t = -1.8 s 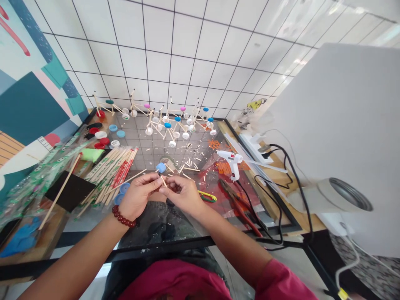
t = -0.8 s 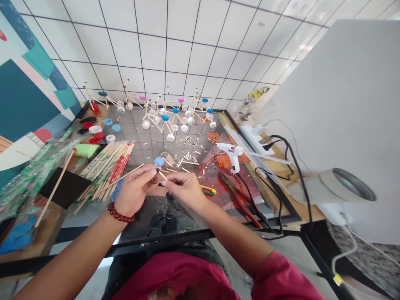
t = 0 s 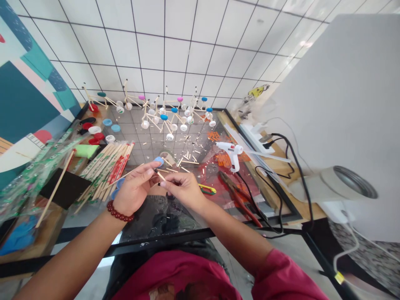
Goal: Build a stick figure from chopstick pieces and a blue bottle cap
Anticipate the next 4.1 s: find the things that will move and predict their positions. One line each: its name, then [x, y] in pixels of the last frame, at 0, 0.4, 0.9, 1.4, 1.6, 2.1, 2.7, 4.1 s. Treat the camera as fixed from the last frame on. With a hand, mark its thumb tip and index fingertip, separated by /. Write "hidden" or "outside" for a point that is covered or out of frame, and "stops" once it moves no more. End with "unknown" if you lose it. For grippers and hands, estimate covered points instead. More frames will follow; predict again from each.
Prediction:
left hand: [156, 170]/[158, 164] [154, 168]/[158, 166] [156, 168]/[153, 171] [160, 173]/[156, 172] [156, 169]/[161, 166] [151, 167]/[158, 168] [151, 168]/[159, 165] [159, 171]/[154, 169]
right hand: [155, 183]/[158, 187] [156, 182]/[159, 190] [160, 176]/[156, 185] [156, 181]/[154, 187] stops

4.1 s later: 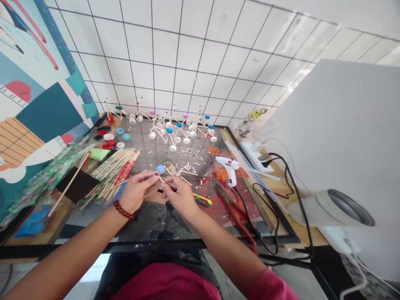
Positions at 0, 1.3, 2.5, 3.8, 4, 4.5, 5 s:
short chopstick piece with black tip: [161, 180] [160, 181] [161, 185] [158, 183] [158, 188] [161, 183] [160, 182]
right hand: [158, 183]/[162, 186] [157, 182]/[158, 190] [162, 183]/[158, 191] [158, 183]/[156, 192] [155, 188]/[154, 196] [159, 186]/[157, 189] [155, 189]/[156, 190]

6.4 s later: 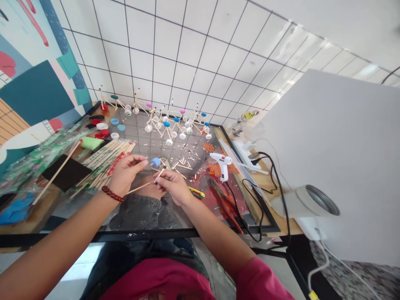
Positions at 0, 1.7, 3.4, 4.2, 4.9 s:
short chopstick piece with black tip: [160, 174] [175, 199] [165, 160] [158, 167] [162, 161]
white hot glue gun: [223, 161] [223, 161] [225, 158] [206, 153] [192, 165]
left hand: [152, 163]/[145, 161] [154, 185]/[157, 189] [163, 161]/[158, 158] [162, 163]/[168, 158] [167, 161]/[164, 161]
right hand: [151, 179]/[153, 177] [186, 184]/[182, 182] [218, 162]/[220, 161] [200, 160]/[197, 156] [190, 173]/[187, 166]

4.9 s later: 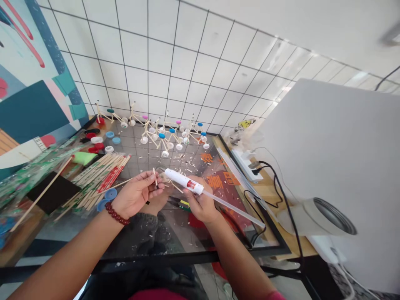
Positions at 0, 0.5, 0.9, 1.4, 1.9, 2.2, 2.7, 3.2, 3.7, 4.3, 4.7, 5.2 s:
left hand: [160, 177]/[156, 177] [163, 177]/[158, 179] [162, 179]/[157, 180] [162, 179]/[158, 180] [162, 179]/[158, 182] [162, 181]/[156, 182] [162, 181]/[156, 181] [160, 179]/[159, 181] [161, 179]/[158, 180] [161, 181]/[154, 182] stops

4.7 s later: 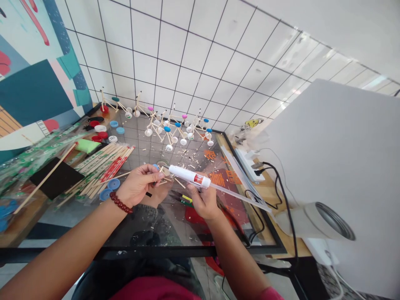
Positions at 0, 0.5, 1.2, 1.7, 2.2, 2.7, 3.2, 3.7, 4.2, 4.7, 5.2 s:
short chopstick piece with black tip: [159, 175] [159, 175] [160, 173] [158, 169] [150, 163] [137, 151] [139, 154] [156, 165] [165, 174] stops
white hot glue gun: [191, 177] [190, 179] [193, 177] [227, 163] [232, 171] stops
small black rectangular piece: [149, 194] [149, 194] [149, 194] [149, 194] [149, 194] [149, 194] [147, 196] [169, 166] [168, 168] stops
left hand: [170, 175]/[157, 176] [169, 174]/[158, 176] [167, 172]/[161, 171] [162, 172]/[160, 165] [150, 165]/[149, 162] [138, 154]/[136, 152] [142, 154]/[137, 154] [162, 170]/[154, 168] [169, 181]/[168, 168] stops
right hand: [188, 185]/[186, 179] [187, 186]/[185, 179] [189, 185]/[187, 178] [220, 168]/[219, 166] [224, 174]/[224, 170] [199, 197]/[193, 196] [152, 196]/[151, 198] [171, 171]/[169, 166] [167, 171]/[168, 169] [169, 171]/[171, 166] [169, 171]/[172, 166]

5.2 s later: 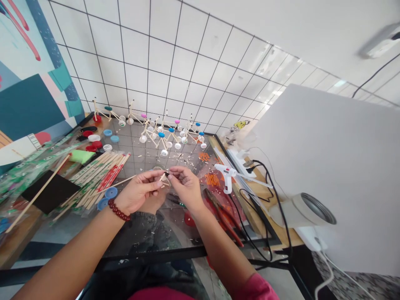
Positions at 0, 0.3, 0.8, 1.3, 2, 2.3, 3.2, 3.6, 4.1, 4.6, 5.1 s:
small black rectangular piece: [166, 174] [167, 174] [167, 175] [166, 175] [166, 175] [164, 173] [161, 166] [156, 167] [158, 169] stops
left hand: [166, 185]/[164, 173] [167, 185]/[164, 173] [167, 184]/[165, 174] [166, 182]/[163, 175] [166, 183]/[165, 172] [163, 180]/[160, 173] [159, 174]/[157, 165] [157, 170]/[153, 169] [158, 171]/[154, 171] [160, 172]/[155, 171] [160, 173]/[156, 174]
right hand: [167, 175]/[168, 170] [167, 176]/[168, 171] [166, 176]/[167, 171] [165, 176]/[167, 171] [165, 176]/[166, 171] [165, 177]/[169, 166] [157, 178]/[156, 179] [157, 180]/[155, 180] [159, 180]/[155, 182] stops

